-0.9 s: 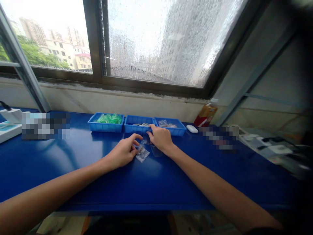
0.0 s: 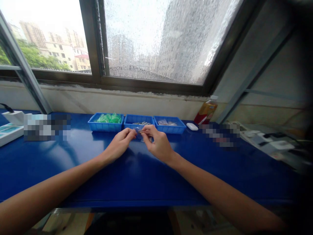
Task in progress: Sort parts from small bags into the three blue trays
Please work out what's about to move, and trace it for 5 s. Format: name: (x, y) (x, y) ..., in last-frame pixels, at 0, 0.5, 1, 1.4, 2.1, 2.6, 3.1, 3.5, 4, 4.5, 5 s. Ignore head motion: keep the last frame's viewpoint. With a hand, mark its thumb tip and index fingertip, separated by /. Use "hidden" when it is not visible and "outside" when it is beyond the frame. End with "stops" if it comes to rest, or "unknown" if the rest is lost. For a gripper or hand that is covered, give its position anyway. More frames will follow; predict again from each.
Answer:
small clear parts bag: (146, 140) (146, 140) (146, 140) (141, 140) (138, 136) (144, 137) hidden hidden hidden hidden hidden
small clear parts bag: (157, 149) (157, 149) (157, 149) (157, 149) (157, 149) (157, 149) (153, 149) (142, 134) (145, 132) (142, 134) hidden
left hand: (136, 130)/(137, 136) (136, 133)/(135, 135) (146, 153)/(150, 144) (144, 157)/(144, 143) (138, 133)/(141, 140) (139, 140)/(141, 140) (153, 153)/(155, 149) (138, 137)/(141, 133) (143, 132)/(142, 137) (139, 134)/(141, 135) (135, 134)/(136, 123)
right hand: (142, 134)/(140, 131) (143, 131)/(140, 135) (169, 118)/(171, 114) (144, 137)/(143, 132) (146, 135)/(141, 137) (144, 130)/(142, 138) (163, 121)/(165, 117) (143, 130)/(143, 137) (146, 131)/(145, 132) (145, 128)/(143, 136) (163, 122)/(165, 119)

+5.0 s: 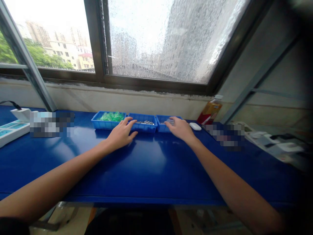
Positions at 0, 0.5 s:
blue plastic tray: (143, 123) (147, 129)
blue plastic tray: (169, 124) (177, 127)
bunch of silver metal cylinders: (145, 123) (146, 130)
left hand: (137, 133)/(139, 122) (140, 127)/(137, 123)
right hand: (165, 121)/(168, 118) (182, 124)/(185, 128)

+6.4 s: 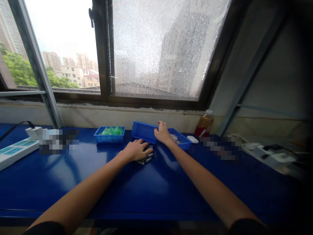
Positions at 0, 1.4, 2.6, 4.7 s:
blue plastic tray: (178, 139) (171, 136) (149, 134) (170, 135)
bunch of silver metal cylinders: (146, 157) (137, 159) stops
bunch of clear parts bags: (175, 138) (171, 138) (145, 148) (164, 154)
left hand: (153, 149)/(150, 144) (147, 153)/(146, 145) (152, 156)/(148, 155) unknown
right hand: (156, 128)/(158, 122) (179, 131)/(180, 130) (157, 135)/(155, 136) (175, 131)/(174, 131)

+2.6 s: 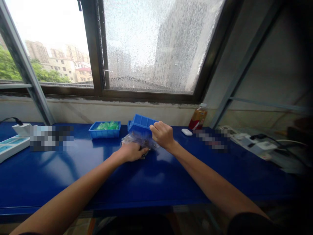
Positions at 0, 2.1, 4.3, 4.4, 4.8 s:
blue plastic tray: (144, 127) (165, 128) stops
bunch of clear parts bags: (141, 141) (159, 146) stops
bunch of green parts bags: (108, 126) hidden (115, 123) (117, 120) (140, 141)
right hand: (153, 128)/(150, 129) (170, 124)/(169, 125) (166, 130)/(167, 128) (166, 130)/(167, 128) (159, 131)/(161, 127)

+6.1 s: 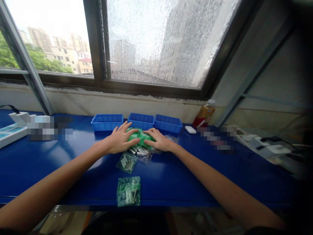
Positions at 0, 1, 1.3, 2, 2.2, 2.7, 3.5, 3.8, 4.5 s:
bunch of clear parts bags: (145, 153) (144, 156) (153, 153) stops
green bag of screws: hidden hidden hidden (120, 149) (120, 149) (120, 149) (120, 149) (120, 149) (113, 156)
left hand: (139, 140)/(139, 131) (141, 135)/(140, 132) (140, 129)/(138, 122) (122, 124)/(123, 117) (125, 123)/(125, 116) (127, 128)/(129, 121) (117, 117)/(122, 117) (109, 127)/(112, 132) (113, 152)/(112, 151)
right hand: (144, 142)/(143, 132) (142, 141)/(141, 135) (148, 136)/(148, 122) (151, 124)/(156, 116) (147, 126)/(151, 116) (152, 130)/(155, 119) (154, 128)/(154, 121) (149, 129)/(148, 123) (140, 136)/(139, 131)

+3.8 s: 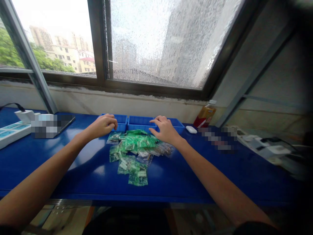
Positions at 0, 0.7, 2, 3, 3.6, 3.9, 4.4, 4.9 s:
green bag of screws: (116, 153) (115, 154) (137, 126) (141, 126) (114, 109) (112, 114) (110, 121) (110, 121)
green bag of screws: (138, 174) (138, 174) (138, 174) (138, 174) (138, 174) (138, 174) (140, 177) (136, 135)
left hand: (112, 126)/(115, 131) (116, 150)/(115, 149) (132, 128)/(132, 127) (135, 135)/(138, 133) (113, 112)/(111, 105) (119, 120)/(119, 115) (133, 175)/(135, 159) (133, 139)/(129, 139)
right hand: (151, 128)/(150, 123) (143, 135)/(141, 129) (141, 127)/(139, 131) (144, 126)/(143, 133) (139, 135)/(135, 130) (140, 135)/(137, 131) (137, 140)/(135, 138) (140, 129)/(137, 134)

